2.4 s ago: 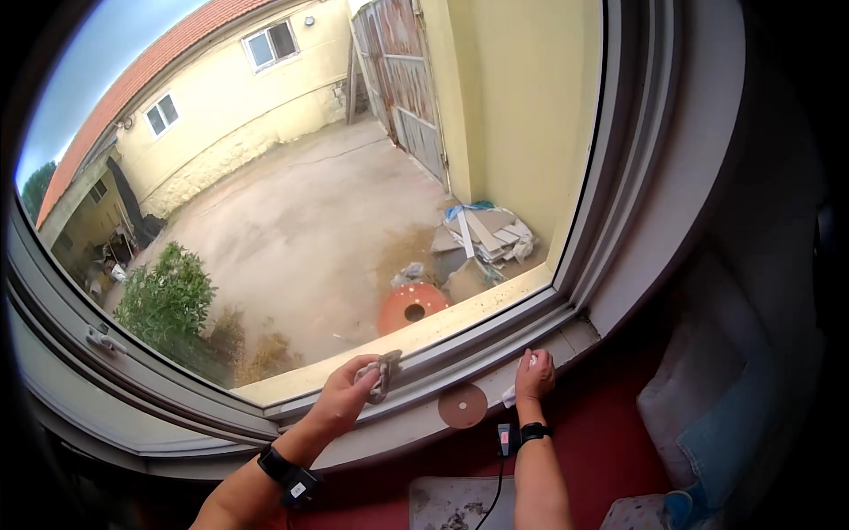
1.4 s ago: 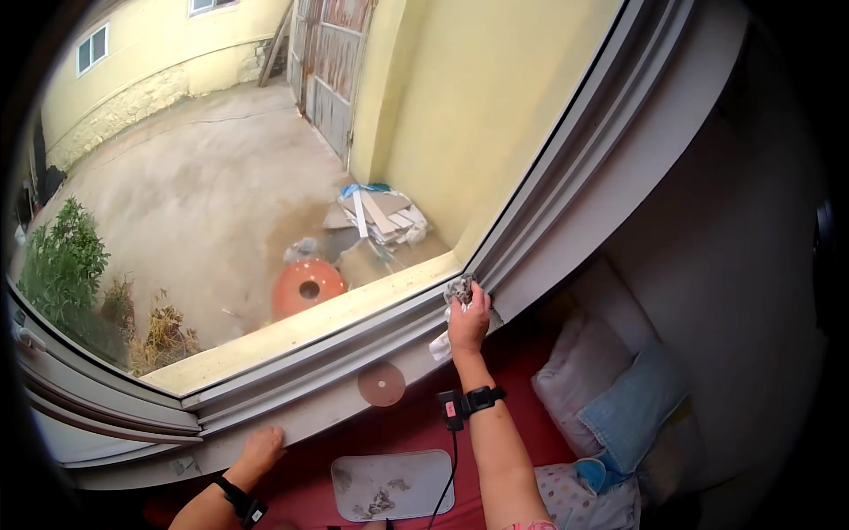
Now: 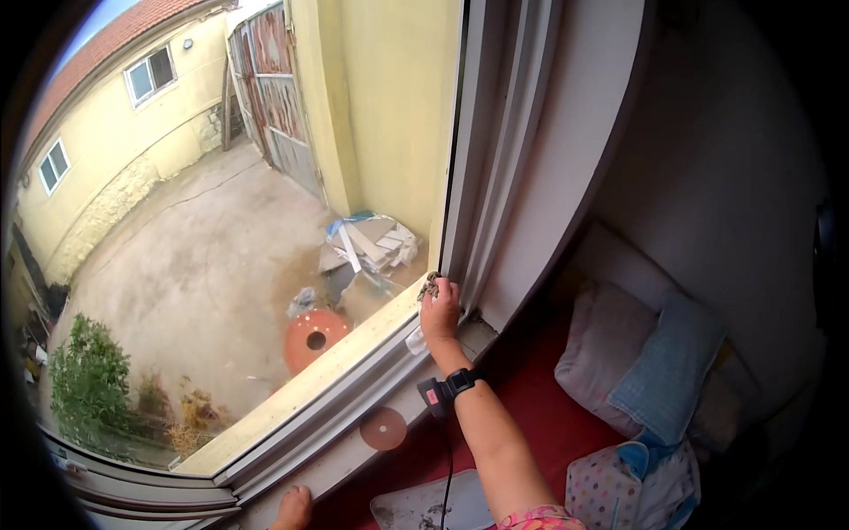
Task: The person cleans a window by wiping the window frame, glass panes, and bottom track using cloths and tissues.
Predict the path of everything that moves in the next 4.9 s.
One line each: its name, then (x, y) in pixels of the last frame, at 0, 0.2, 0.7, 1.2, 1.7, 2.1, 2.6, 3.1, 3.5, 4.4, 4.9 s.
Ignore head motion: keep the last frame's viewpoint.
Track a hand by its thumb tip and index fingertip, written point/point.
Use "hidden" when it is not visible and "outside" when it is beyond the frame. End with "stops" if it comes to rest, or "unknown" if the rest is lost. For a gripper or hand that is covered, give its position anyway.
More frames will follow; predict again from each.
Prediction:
crumpled dirty grey cloth: (430, 285) (427, 264) (431, 303) (401, 327) (411, 322) (437, 304) (438, 306) (439, 307) (376, 360) (242, 466) (226, 476)
white tissue: (417, 341) (421, 331) (427, 355) (401, 382) (415, 375) (445, 353) (456, 355) (451, 355) (394, 418) (279, 486) (268, 495)
left hand: (306, 502)/(305, 491) (306, 503)/(304, 487) (307, 501)/(303, 497) (309, 500)/(306, 497) (309, 501)/(306, 497) (308, 503)/(307, 497) (308, 503)/(309, 497) (310, 503)/(310, 497) (311, 501)/(311, 497) outside outside
right hand: (425, 293)/(432, 278) (427, 270)/(435, 254) (428, 306)/(433, 293) (405, 330)/(410, 318) (413, 325)/(417, 313) (437, 312)/(440, 307) (442, 313)/(443, 308) (443, 311)/(443, 308) (374, 370)/(379, 369) (246, 475)/(248, 473) (231, 487)/(227, 484)

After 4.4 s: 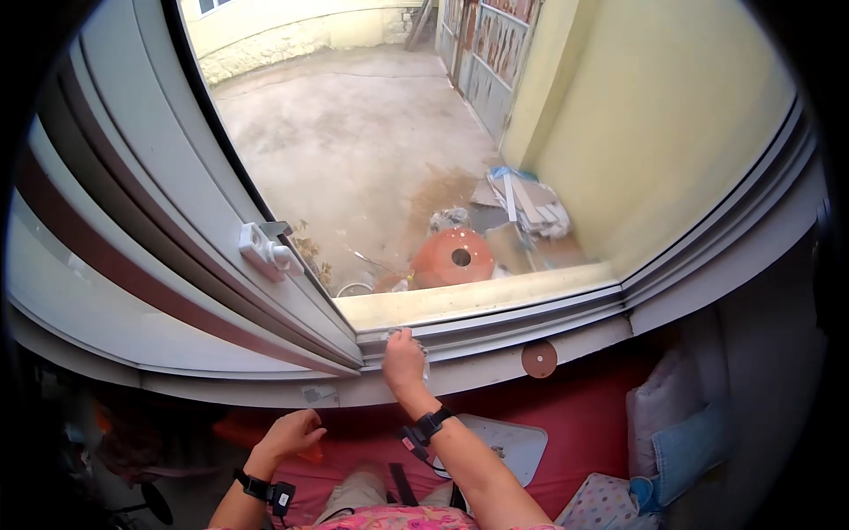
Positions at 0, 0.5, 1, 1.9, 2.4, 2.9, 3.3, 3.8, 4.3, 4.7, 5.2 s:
crumpled dirty grey cloth: (395, 334) (368, 337) (396, 337) (383, 359) (399, 370) (412, 340) (396, 337) (475, 327) (364, 347) (350, 325) (365, 346)
white tissue: (426, 368) (410, 373) (433, 370) (408, 409) (420, 420) (409, 394) (391, 387) (462, 374) (379, 397) (351, 385) hidden
left hand: (324, 435)/(316, 428) (294, 435)/(288, 431) (278, 429)/(272, 424) (350, 417)/(344, 398) (394, 395)/(390, 365) (349, 410)/(348, 390) (312, 428)/(313, 415) (316, 430)/(318, 418) (311, 429)/(312, 417) (301, 438)/(302, 427) (297, 440)/(298, 430)
right hand: (394, 345)/(397, 343) (366, 351)/(363, 345) (394, 346)/(391, 337) (396, 365)/(393, 346) (404, 375)/(400, 362) (410, 351)/(419, 343) (388, 351)/(397, 338) (474, 334)/(483, 328) (376, 353)/(375, 335) (360, 334)/(361, 306) (373, 352)/(365, 335)

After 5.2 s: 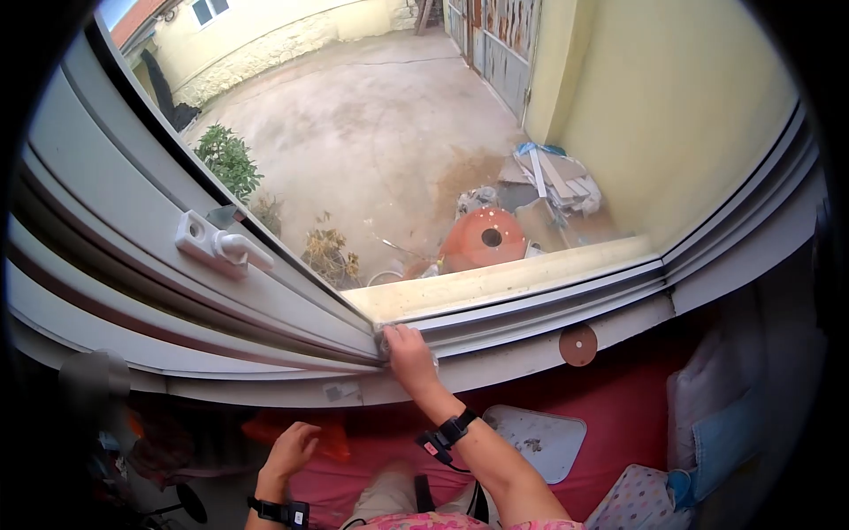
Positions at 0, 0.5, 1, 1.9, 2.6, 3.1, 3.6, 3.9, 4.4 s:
crumpled dirty grey cloth: (385, 341) (371, 349) (292, 288) (291, 329) (93, 119) (332, 394) (339, 311) (379, 345) (388, 379)
white tissue: hidden hidden hidden hidden (254, 398) (418, 463) (422, 445) (423, 438) (424, 430)
left hand: (316, 442)/(317, 431) (321, 429)/(322, 414) (300, 397)/(290, 377) (304, 392)/(292, 374) (311, 393)/(297, 371) (338, 430)/(303, 369) (295, 430)/(287, 399) (292, 421)/(290, 395) (320, 395)/(318, 378)
right hand: (394, 346)/(384, 328) (390, 358)/(376, 337) (326, 316)/(309, 267) (338, 363)/(293, 311) (139, 179)/(101, 87) (367, 409)/(334, 378) (368, 336)/(347, 297) (386, 351)/(373, 327) (397, 382)/(387, 370)

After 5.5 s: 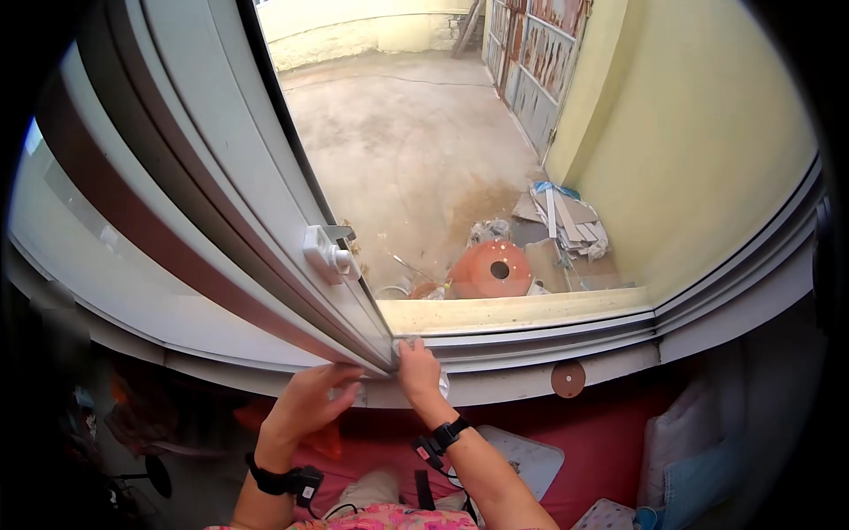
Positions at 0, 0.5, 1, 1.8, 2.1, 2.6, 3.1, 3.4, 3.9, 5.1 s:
crumpled dirty grey cloth: (402, 348) (399, 350) (404, 360) (411, 352) (397, 351) (428, 348) (416, 370) (552, 335) (409, 362) (551, 327)
white tissue: (443, 384) (451, 376) (466, 378) (469, 385) (444, 382) (472, 388) (454, 418) (530, 381) (435, 415) (562, 372)
left hand: (355, 389)/(355, 371) (357, 390)/(358, 371) (358, 389)/(357, 370) (361, 389)/(360, 370) (359, 388)/(358, 369) (360, 391)/(357, 370) (361, 391)/(360, 370) (359, 389)/(359, 371) (355, 389)/(357, 372) (335, 398)/(330, 375)
right hand: (406, 359)/(403, 347) (408, 356)/(397, 340) (413, 363)/(403, 351) (423, 366)/(412, 349) (405, 355)/(398, 342) (429, 367)/(429, 342) (434, 374)/(423, 357) (543, 344)/(556, 328) (423, 369)/(416, 347) (551, 331)/(556, 331)

